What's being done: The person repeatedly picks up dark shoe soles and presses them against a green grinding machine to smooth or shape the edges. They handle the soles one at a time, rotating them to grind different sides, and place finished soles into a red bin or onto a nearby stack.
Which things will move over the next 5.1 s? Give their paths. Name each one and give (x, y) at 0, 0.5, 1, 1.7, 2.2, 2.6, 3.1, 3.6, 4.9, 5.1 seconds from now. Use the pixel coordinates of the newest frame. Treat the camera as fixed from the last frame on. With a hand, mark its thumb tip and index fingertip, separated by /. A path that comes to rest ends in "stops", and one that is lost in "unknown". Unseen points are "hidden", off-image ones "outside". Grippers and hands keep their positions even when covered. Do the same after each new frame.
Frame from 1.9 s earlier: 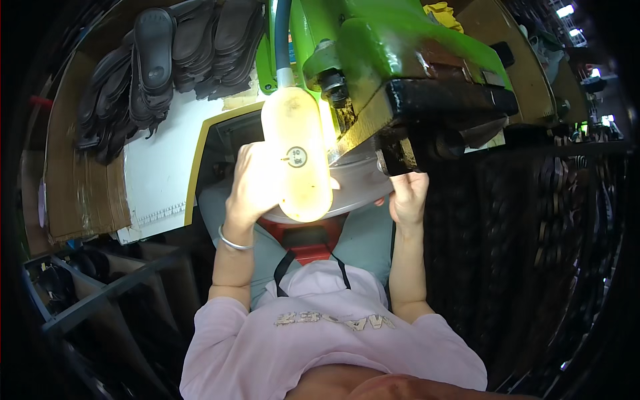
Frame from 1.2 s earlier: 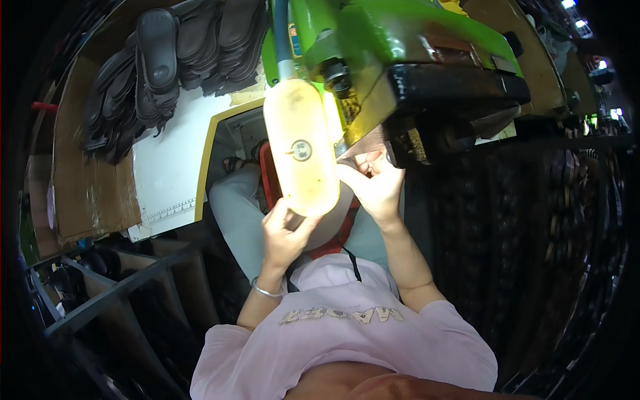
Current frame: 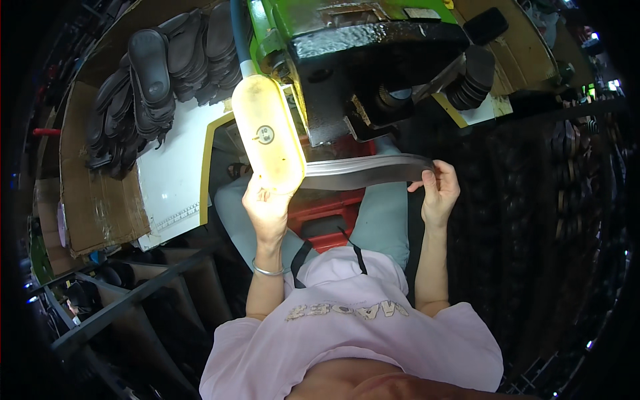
dark shoe sole: (352, 173) (471, 128) (474, 58) (487, 59) stops
dark shoe sole: (150, 66) (150, 66) (150, 66) (123, 107) (347, 197) (354, 192) (397, 159) (328, 176) (383, 178) (366, 169)
left hand: (294, 180)/(279, 163) (414, 177)/(409, 165) (263, 158)/(258, 153) (133, 135)/(110, 143) (348, 188)/(341, 168) (350, 167)/(349, 162) (351, 166)/(349, 157) (280, 185)/(282, 174) (329, 178)/(322, 165) (321, 188)/(309, 165)
right hand: (426, 169)/(428, 163) (448, 143)/(460, 133) (472, 73)/(475, 76) (483, 111)/(500, 106) (361, 233)/(357, 216) (356, 239)/(354, 225) (451, 138)/(453, 117) (396, 135)/(396, 108) (437, 196)/(437, 181) (433, 146)/(429, 133)

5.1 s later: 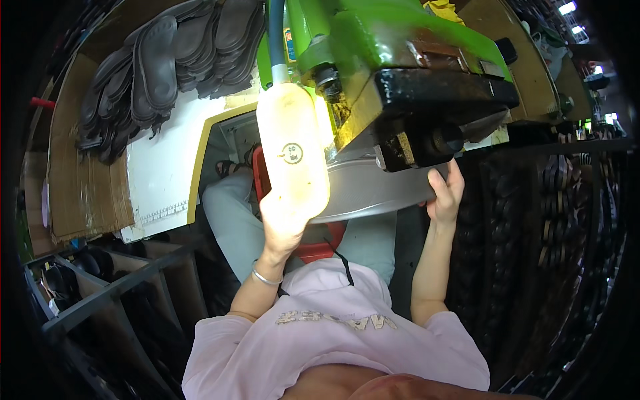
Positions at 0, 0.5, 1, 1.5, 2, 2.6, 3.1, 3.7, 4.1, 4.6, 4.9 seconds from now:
dark shoe sole: (365, 187) (306, 204) (394, 207) (474, 58) stops
dark shoe sole: (158, 62) (158, 62) (158, 62) (158, 62) (153, 66) (147, 70) (325, 216) (361, 206) (348, 187) (327, 207) (352, 203)
left hand: (317, 201)/(307, 177) (260, 219)/(251, 216) (336, 240)/(333, 222) (320, 218)/(322, 216) (165, 95)/(138, 110) (171, 91)/(160, 103) (313, 205)/(305, 186) (344, 192)/(342, 181) (301, 191)/(292, 170) (306, 233)/(306, 216) (333, 180)/(328, 167)
right hand: (433, 171)/(430, 158) (354, 177)/(360, 150) (418, 163)/(419, 149) (470, 76)/(472, 76) (458, 120)/(463, 107) (370, 156)/(369, 148) (339, 247)/(336, 217) (379, 240)/(384, 218) (409, 177)/(414, 155) (348, 172)/(356, 142) (348, 224)/(355, 196)

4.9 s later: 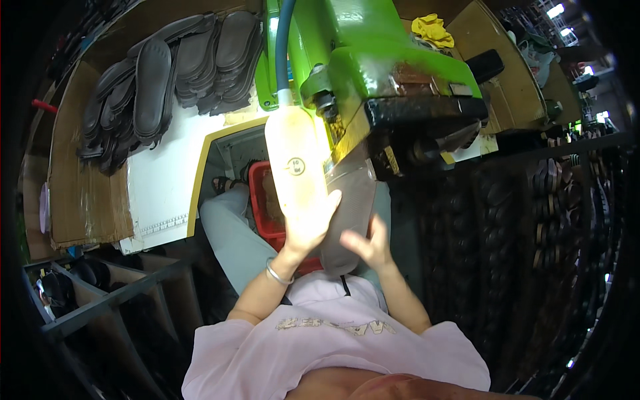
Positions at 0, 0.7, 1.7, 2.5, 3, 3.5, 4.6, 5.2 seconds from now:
dark shoe sole: (348, 215) (364, 193) (344, 220) (430, 63) hidden hidden hidden hidden
dark shoe sole: (151, 88) (151, 88) (151, 88) (143, 100) (295, 225) (352, 216) (348, 193) (322, 223)
left hand: (329, 194)/(324, 182) (330, 202)/(322, 181) (348, 255)/(343, 244) (134, 132)/(118, 134) (271, 214)/(239, 191) (352, 197)/(351, 187) (301, 199)/(296, 180) (294, 260)/(292, 244)
right hand: (345, 236)/(350, 209) (429, 146)/(425, 136) (332, 192)/(344, 177) (425, 76)/(454, 77) (329, 261)/(325, 244) (340, 265)/(337, 244) (408, 161)/(410, 141) (336, 193)/(343, 166)

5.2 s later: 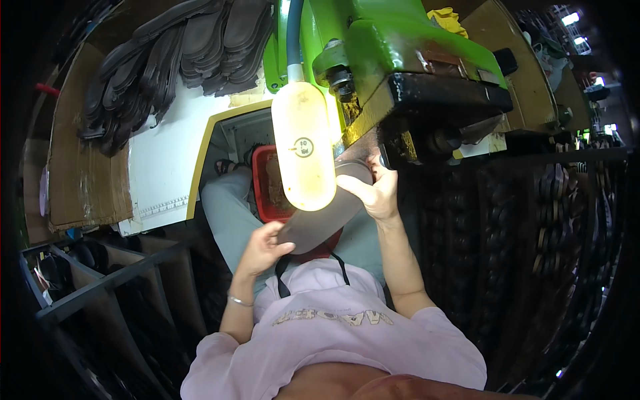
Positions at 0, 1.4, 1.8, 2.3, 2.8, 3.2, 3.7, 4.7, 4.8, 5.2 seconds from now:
dark shoe sole: (325, 210) (313, 197) (330, 207) (403, 204) (411, 45) (408, 36) (408, 36) hidden hidden hidden
dark shoe sole: (201, 34) (201, 34) (201, 34) (201, 34) (202, 33) (204, 32) (206, 128) (379, 199) (391, 189) (328, 185)
left hand: (293, 247)/(293, 230) (258, 204)/(252, 189) (308, 241)/(303, 231) (324, 222)/(318, 204) (272, 163)/(272, 160) (218, 48)/(192, 45) (201, 167)/(144, 140) (338, 192)/(335, 180) (336, 187)/(333, 174) (277, 181)/(275, 164)
right hand: (341, 179)/(349, 153) (373, 172)/(376, 144) (342, 176)/(356, 142) (438, 177)/(442, 161) (422, 67)/(424, 66) (417, 109)/(422, 95) (357, 178)/(341, 174) (418, 215)/(423, 194) (441, 184)/(440, 167) (402, 154)/(405, 131)

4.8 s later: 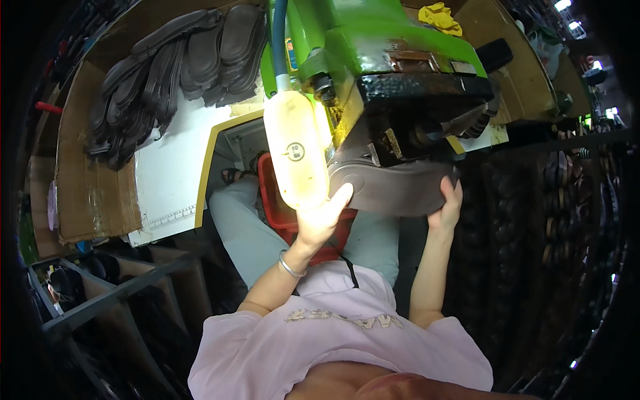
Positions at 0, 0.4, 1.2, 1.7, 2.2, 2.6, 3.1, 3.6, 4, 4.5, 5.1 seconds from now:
dark shoe sole: (392, 188) (327, 188) (373, 179) (324, 190) (307, 213) (358, 210) (373, 195) (310, 201) (378, 183) (328, 201) (356, 193)
left hand: (338, 189)/(334, 176) (280, 186)/(277, 170) (340, 193)/(327, 183) (268, 189)/(260, 180) (280, 239)/(274, 229) (351, 178)/(349, 174) (325, 198)/(315, 175) (265, 210)/(258, 199) (345, 185)/(340, 174) (282, 202)/(280, 200) (326, 188)/(319, 176)
right hand: (442, 180)/(441, 163) (401, 152)/(403, 130) (442, 132)/(447, 123) (394, 154)/(398, 129) (335, 168)/(341, 153) (350, 239)/(356, 218) (427, 201)/(427, 187) (366, 174)/(369, 149) (448, 146)/(444, 142) (393, 158)/(387, 149) (424, 149)/(419, 142)

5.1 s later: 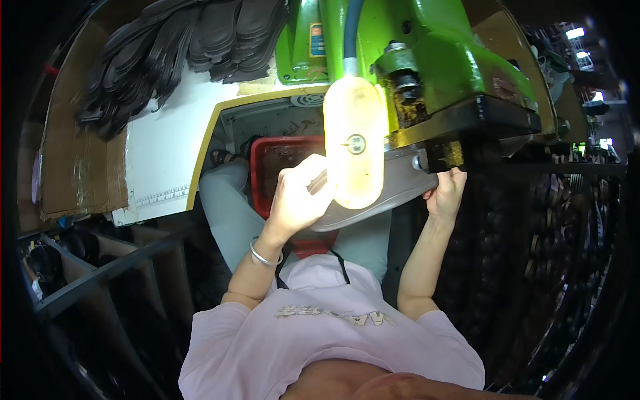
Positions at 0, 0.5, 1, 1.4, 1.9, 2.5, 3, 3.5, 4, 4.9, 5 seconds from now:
dark shoe sole: (372, 190) (353, 182) (336, 195) (361, 187) (320, 203) (346, 199) (364, 189) (374, 184) (340, 193) (324, 195) (336, 192)
left hand: (339, 181)/(332, 168) (316, 177)/(311, 165) (312, 174)/(301, 175) (328, 178)/(324, 164) (286, 186)/(274, 188) (329, 215)/(320, 202) (338, 195)/(329, 182) (371, 175)/(347, 161) (325, 173)/(308, 155) (307, 182)/(275, 159) (318, 178)/(296, 153)
right hand: (437, 155)/(431, 147) (415, 167)/(414, 156) (397, 164)/(394, 150) (428, 159)/(423, 153) (376, 169)/(373, 158) (371, 181)/(394, 155) (405, 180)/(405, 165) (429, 161)/(425, 156) (405, 170)/(401, 157) (382, 188)/(383, 173) (396, 185)/(395, 171)

